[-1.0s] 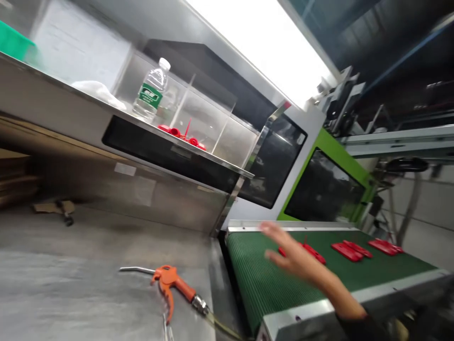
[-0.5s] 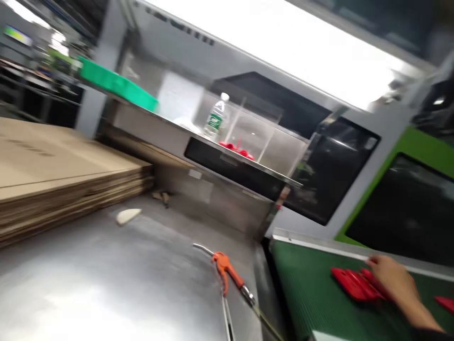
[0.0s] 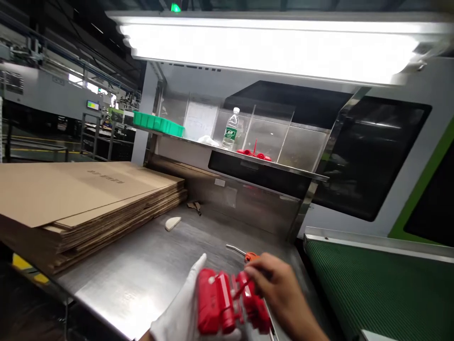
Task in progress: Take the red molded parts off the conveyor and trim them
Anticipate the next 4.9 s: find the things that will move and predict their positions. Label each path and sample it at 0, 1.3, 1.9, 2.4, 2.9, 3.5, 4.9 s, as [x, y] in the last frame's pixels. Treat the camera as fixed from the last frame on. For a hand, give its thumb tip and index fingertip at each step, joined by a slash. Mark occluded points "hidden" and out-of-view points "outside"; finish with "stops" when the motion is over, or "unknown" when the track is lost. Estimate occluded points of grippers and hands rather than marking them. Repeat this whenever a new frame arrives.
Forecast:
red molded part pair on a runner: [233, 301] [232, 275] [235, 271] [229, 274] [224, 280] [232, 283] [228, 286]
left hand: [210, 255]/[233, 272] [226, 287]/[218, 280] [197, 251]/[219, 265] [214, 278]/[213, 274] [205, 275]/[196, 276] [205, 278]/[208, 289] [170, 279]/[183, 260]
right hand: [251, 267]/[249, 274] [248, 278]/[245, 280] [251, 273]/[248, 273] [248, 281]/[244, 268] [243, 292]/[237, 268] [250, 282]/[240, 270] [257, 293]/[249, 274]

